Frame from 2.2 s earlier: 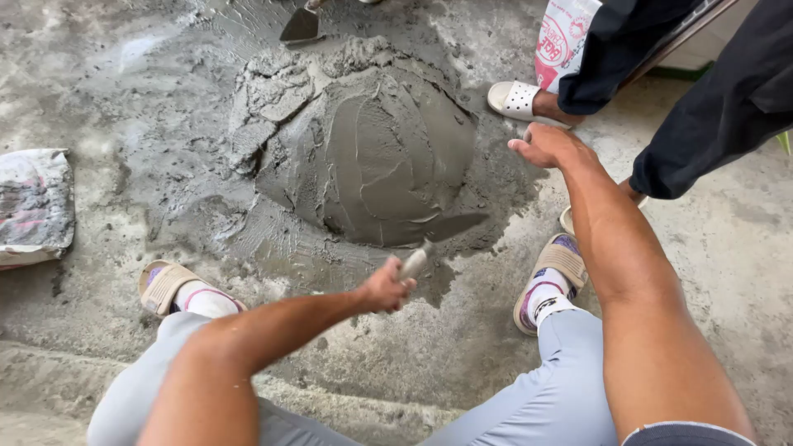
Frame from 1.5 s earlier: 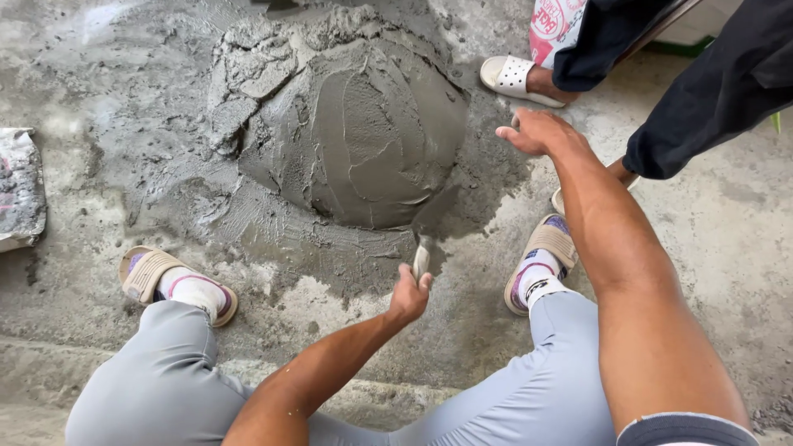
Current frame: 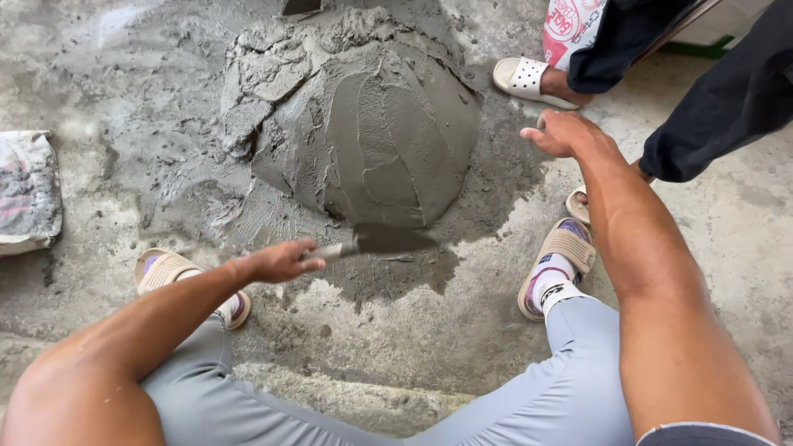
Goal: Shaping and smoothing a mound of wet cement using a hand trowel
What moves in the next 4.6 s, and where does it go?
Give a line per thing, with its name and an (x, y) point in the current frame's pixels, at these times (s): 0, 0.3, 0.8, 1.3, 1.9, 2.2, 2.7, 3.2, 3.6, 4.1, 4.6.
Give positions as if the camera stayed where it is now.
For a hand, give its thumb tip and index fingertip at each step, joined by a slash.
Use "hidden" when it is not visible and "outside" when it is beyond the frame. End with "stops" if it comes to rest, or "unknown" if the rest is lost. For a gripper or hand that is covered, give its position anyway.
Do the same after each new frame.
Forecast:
pointed steel trowel with pale handle: (364, 243) (362, 252) (343, 188) (289, 87) (404, 233) (391, 214) (355, 145) (306, 98) (390, 131) (511, 154) (514, 176)
left hand: (321, 262)/(316, 262) (329, 274)/(319, 271) (306, 215)/(295, 215) (276, 135)/(265, 141) (379, 268)/(363, 262) (364, 247)/(349, 244) (336, 184)/(324, 188) (306, 150)/(296, 155) (390, 205)/(374, 184) (378, 273)/(380, 233) (370, 267)/(376, 234)
right hand: (523, 133)/(541, 131) (522, 133)/(539, 131) (522, 132)/(540, 131) (520, 132)/(539, 131) (532, 131)/(550, 132) (534, 127)/(552, 130) (528, 129)/(544, 132) (499, 137)/(514, 135) (365, 178)/(374, 188) (511, 179)/(511, 192) (518, 194)/(514, 214)

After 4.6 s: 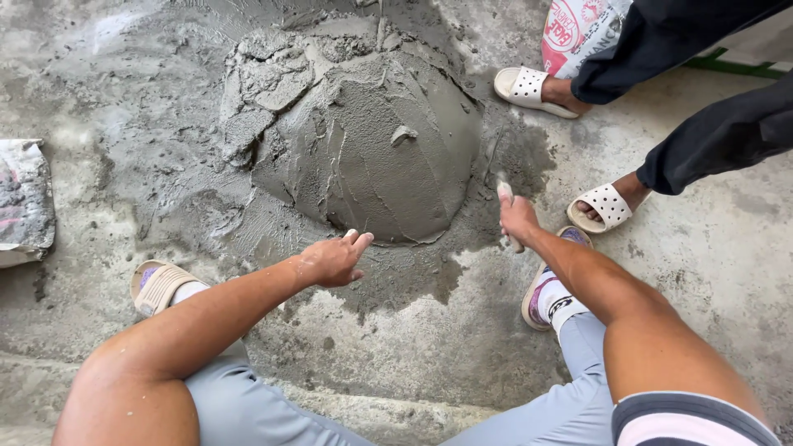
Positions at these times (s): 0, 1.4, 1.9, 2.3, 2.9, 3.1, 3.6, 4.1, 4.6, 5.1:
pointed steel trowel with pale handle: (499, 181) (532, 172) (479, 179) (471, 182) (428, 145) (403, 126) (373, 105) (435, 169) (444, 242) (433, 230)
left hand: (360, 274)/(365, 241) (330, 253)/(334, 218) (318, 251)/(320, 219) (318, 252)/(320, 220) (317, 253)/(318, 224) (318, 254)/(318, 226) (314, 254)/(316, 224) (312, 255)/(311, 232) (318, 253)/(319, 222) (316, 254)/(316, 224)
right hand: (504, 199)/(501, 219) (521, 201)/(533, 198) (463, 203)/(476, 206) (455, 208)/(464, 211) (415, 185)/(429, 177) (397, 178)/(416, 146) (408, 157)/(400, 118) (478, 189)/(481, 174) (480, 257)/(485, 247) (464, 246)/(475, 238)

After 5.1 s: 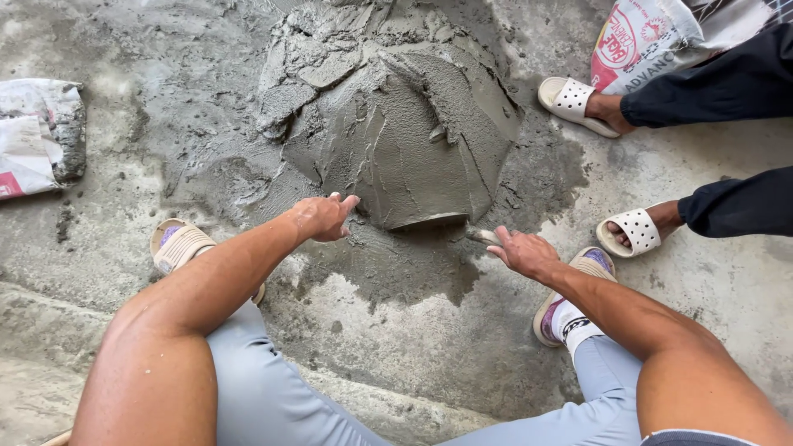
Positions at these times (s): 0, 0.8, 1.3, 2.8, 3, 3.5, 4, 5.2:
pointed steel trowel with pale handle: (463, 228) (454, 191) (456, 141) (446, 206) (440, 234) (455, 166) (442, 245) (418, 159)
left hand: (346, 234)/(349, 205) (343, 235)/(341, 214) (340, 235)/(340, 214) (340, 235)/(338, 213) (340, 235)/(337, 213) (339, 241)/(337, 220) (330, 240)/(328, 218) (331, 248)/(330, 229)
right hand: (493, 249)/(505, 242) (490, 217)/(499, 208) (484, 176)/(496, 168) (433, 247)/(443, 255) (432, 271)/(439, 276) (435, 209)/(444, 207) (420, 268)/(425, 270) (394, 188)/(405, 188)

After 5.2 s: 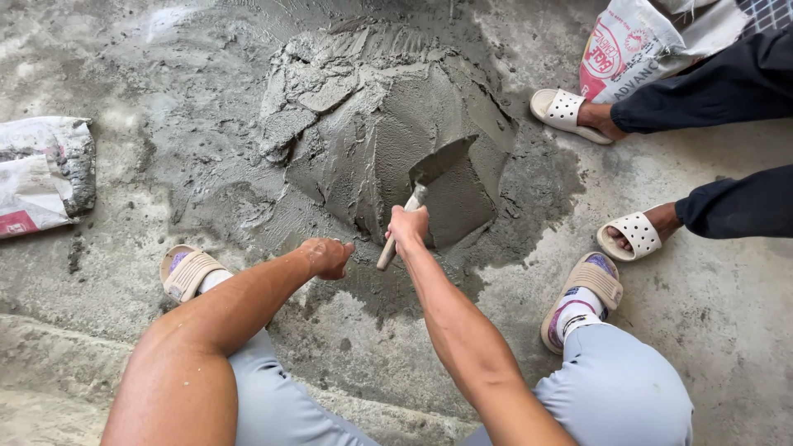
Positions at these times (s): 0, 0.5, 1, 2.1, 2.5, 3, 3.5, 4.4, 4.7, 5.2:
pointed steel trowel with pale handle: (423, 182) (391, 138) (491, 216) (447, 165) (415, 172) (393, 191) (397, 221) (462, 244) (442, 277) (404, 246)
left hand: (342, 274)/(339, 255) (343, 273)/(342, 252) (349, 269)/(346, 248) (348, 271)/(345, 253) (346, 269)/(344, 252) (349, 270)/(348, 248) (348, 269)/(348, 246) (336, 253)/(330, 240) (334, 247)/(328, 241) (335, 259)/(329, 245)
right hand: (400, 212)/(410, 211) (384, 180)/(397, 172) (470, 237)/(475, 242) (439, 200)/(453, 191) (416, 190)/(437, 189) (403, 215)/(425, 206) (414, 240)/(424, 222) (490, 262)/(503, 252) (461, 307)/(473, 292) (418, 277)/(431, 265)

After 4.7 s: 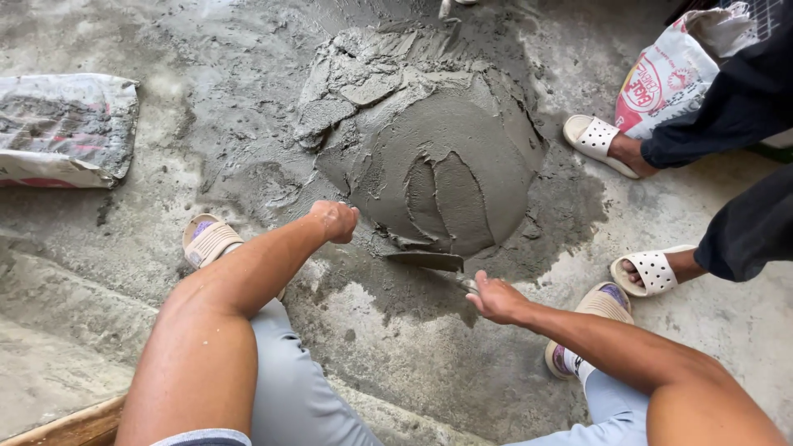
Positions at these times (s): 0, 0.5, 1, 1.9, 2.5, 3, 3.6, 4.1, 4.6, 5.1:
pointed steel trowel with pale handle: (452, 270) (421, 234) (408, 206) (495, 146) (447, 241) (460, 251) (457, 212) (454, 197) (458, 192) (472, 171)
right hand: (468, 301)/(481, 289) (430, 266)/(444, 256) (413, 234)/(428, 229) (496, 167)/(498, 179) (471, 261)/(481, 252) (479, 272)/(490, 264) (474, 241)/(486, 233) (478, 222)/(491, 211) (492, 208)/(505, 192) (511, 183)/(526, 170)

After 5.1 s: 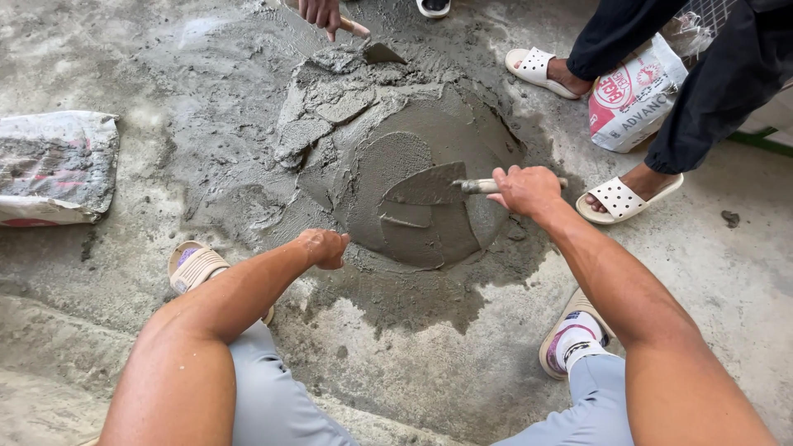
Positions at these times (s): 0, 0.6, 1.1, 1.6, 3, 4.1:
pointed steel trowel with pale handle: (456, 185) (493, 157) (512, 143) (468, 168) (434, 274) (423, 237)
right hand: (495, 194)/(508, 180) (530, 181)/(552, 174) (529, 170)/(552, 172) (482, 201)/(496, 206) (459, 309)/(470, 296) (444, 265)/(457, 263)

